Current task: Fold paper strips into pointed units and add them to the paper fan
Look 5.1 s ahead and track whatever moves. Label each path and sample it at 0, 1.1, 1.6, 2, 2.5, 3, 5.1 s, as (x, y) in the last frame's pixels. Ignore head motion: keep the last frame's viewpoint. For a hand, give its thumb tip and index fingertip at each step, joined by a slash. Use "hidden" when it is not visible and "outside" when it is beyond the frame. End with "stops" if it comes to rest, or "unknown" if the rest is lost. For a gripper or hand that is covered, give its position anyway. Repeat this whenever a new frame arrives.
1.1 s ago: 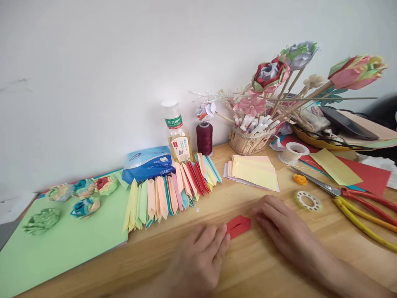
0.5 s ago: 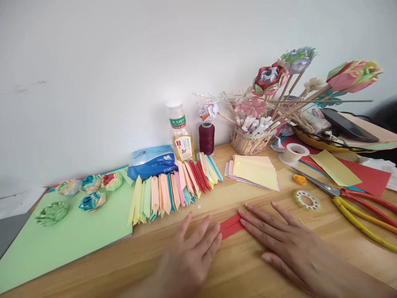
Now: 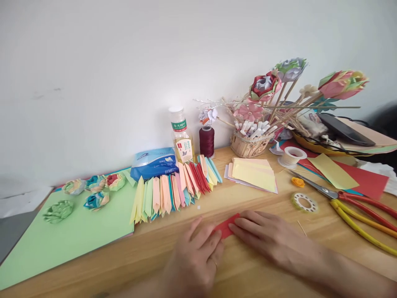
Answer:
red folded paper strip: (226, 227) (225, 225) (225, 224) (226, 227) (228, 225) (227, 223) (233, 231)
left hand: (219, 249)/(225, 242) (213, 225)/(218, 230) (216, 237)/(218, 234) (215, 253)/(218, 244) (221, 232)/(221, 241) (215, 223)/(216, 231) (231, 225)/(224, 239)
right hand: (246, 240)/(229, 230) (232, 247)/(215, 243) (233, 246)/(217, 244) (252, 231)/(233, 230) (242, 223)/(236, 225) (234, 212)/(239, 218) (240, 228)/(241, 243)

